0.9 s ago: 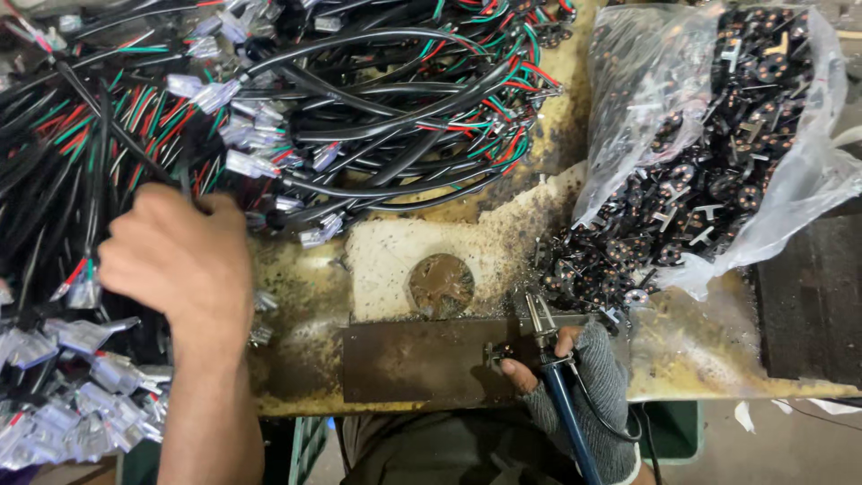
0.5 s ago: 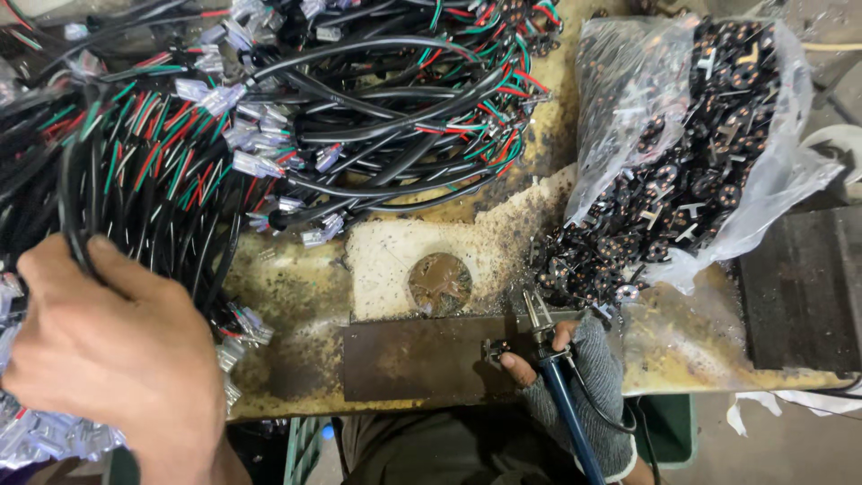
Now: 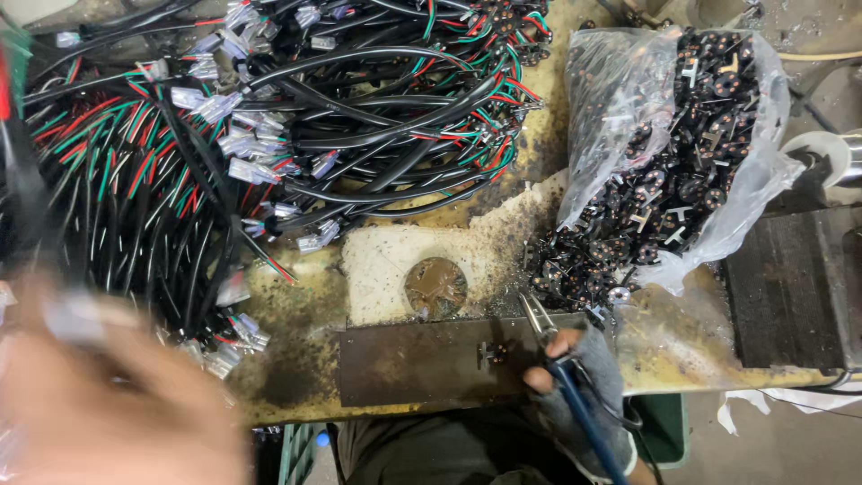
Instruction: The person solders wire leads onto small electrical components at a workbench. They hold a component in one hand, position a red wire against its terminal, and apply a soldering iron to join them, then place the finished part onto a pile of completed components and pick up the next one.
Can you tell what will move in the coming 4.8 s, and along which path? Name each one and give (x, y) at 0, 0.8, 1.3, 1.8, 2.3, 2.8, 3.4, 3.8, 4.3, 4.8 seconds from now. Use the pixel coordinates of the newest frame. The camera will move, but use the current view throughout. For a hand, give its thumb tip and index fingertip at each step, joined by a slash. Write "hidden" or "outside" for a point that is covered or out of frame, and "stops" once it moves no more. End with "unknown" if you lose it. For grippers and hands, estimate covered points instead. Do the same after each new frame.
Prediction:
blue-handled soldering iron: (566, 381) (590, 381) (566, 399) (571, 388) (575, 403) (579, 401) (583, 429) (572, 470) (581, 476) (585, 479)
black cable with red and green leads: (38, 229) (487, 391) (479, 390) (484, 403) (470, 408) (424, 334) (458, 395) (463, 397) (467, 399) (469, 400)
left hand: (323, 325)/(293, 325) (514, 385)/(509, 378) (494, 381)/(487, 370) (488, 393)/(480, 385) (492, 399)/(486, 388) (437, 328)/(428, 325) (485, 392)/(478, 382) (491, 392)/(482, 384) stops
right hand: (528, 374)/(558, 353) (528, 380)/(577, 348) (517, 385)/(560, 362) (514, 396)/(551, 355) (544, 378)/(572, 365) (552, 371)/(573, 367) (553, 421)/(578, 395) (557, 446)/(563, 463) (567, 454)/(574, 458) (569, 443)/(577, 448)

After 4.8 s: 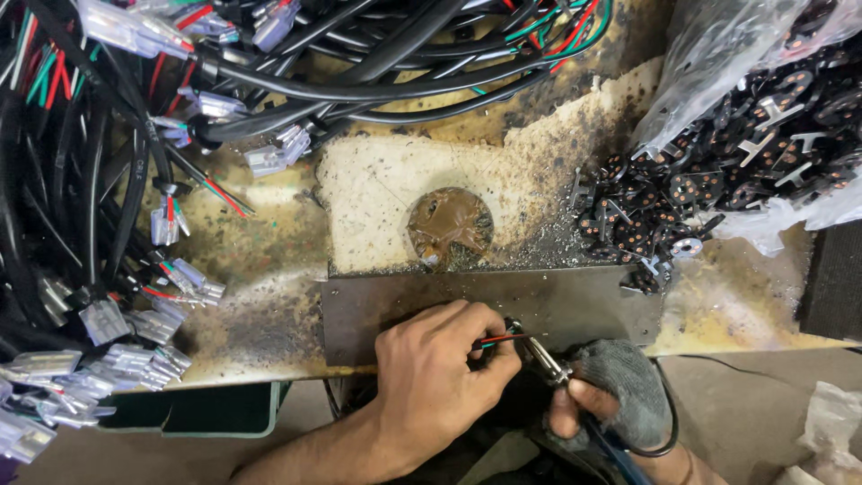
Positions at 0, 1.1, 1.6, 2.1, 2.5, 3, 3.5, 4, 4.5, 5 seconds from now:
blue-handled soldering iron: (589, 418) (611, 416) (617, 408) (614, 404) (623, 402) (624, 412) (625, 403) (647, 386) (710, 365) (708, 396)
black cable with red and green leads: (477, 346) (481, 343) (481, 343) (481, 344) (480, 343) (481, 346) (482, 345) (487, 330) stops
right hand: (574, 380)/(584, 388) (582, 384)/(591, 396) (592, 380)/(604, 360) (577, 367)/(580, 370) (576, 375)/(589, 383) (590, 384)/(599, 387) (593, 365)/(580, 369) (607, 352)/(621, 333) (688, 322)/(705, 314) (679, 344)/(702, 338)

